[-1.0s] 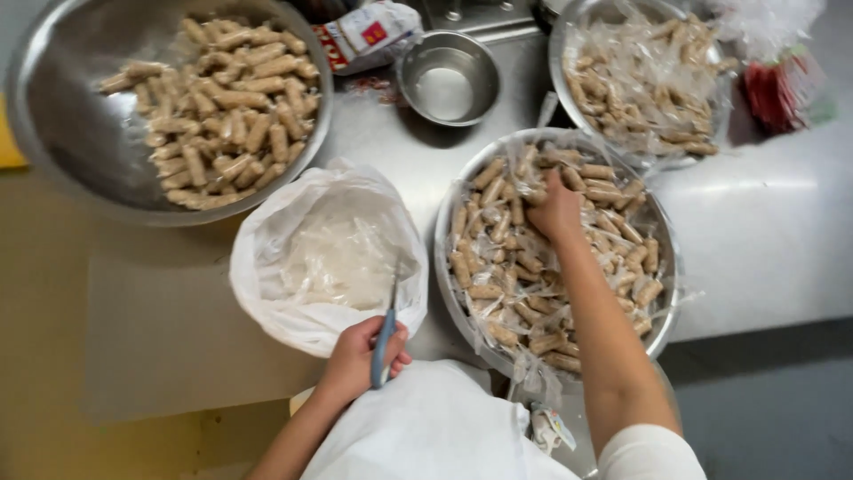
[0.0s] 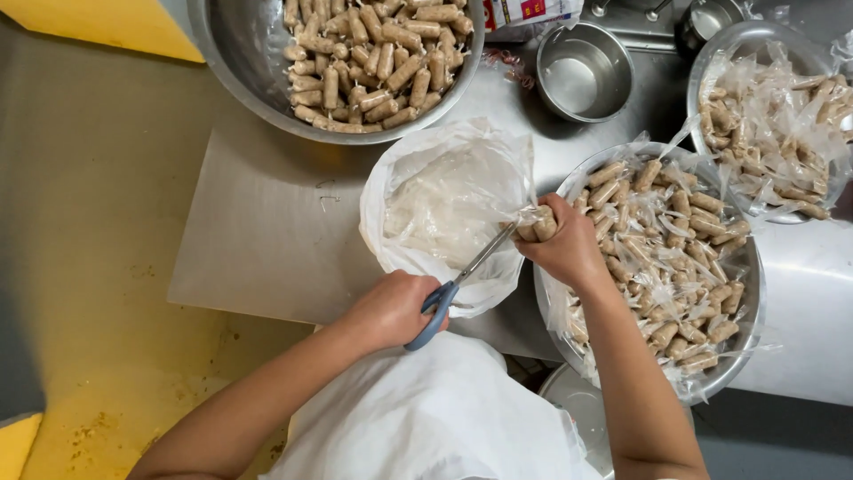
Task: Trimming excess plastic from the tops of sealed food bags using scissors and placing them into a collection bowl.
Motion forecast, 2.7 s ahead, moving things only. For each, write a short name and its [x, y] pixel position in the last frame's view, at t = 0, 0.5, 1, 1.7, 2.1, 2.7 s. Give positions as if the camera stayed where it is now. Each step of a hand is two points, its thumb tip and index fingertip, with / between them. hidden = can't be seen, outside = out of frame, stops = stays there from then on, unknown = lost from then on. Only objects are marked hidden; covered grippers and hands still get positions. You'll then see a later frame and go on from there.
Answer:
blue-handled scissors: [453, 287] [446, 288] [438, 287] [439, 282] [434, 287] [432, 289]
bunch of small sealed food bags: [536, 224] [507, 226] [503, 228] [507, 236] [496, 239] [493, 239]
left hand: [448, 322]/[429, 313] [445, 328]/[434, 321] [438, 321]/[432, 321] [433, 313]/[415, 310] [433, 318]/[428, 319] [412, 324]/[413, 323]
right hand: [513, 249]/[530, 210] [511, 238]/[516, 218] [515, 237]/[516, 222] [512, 241]/[514, 223] [508, 245]/[504, 231] [512, 241]/[506, 235]

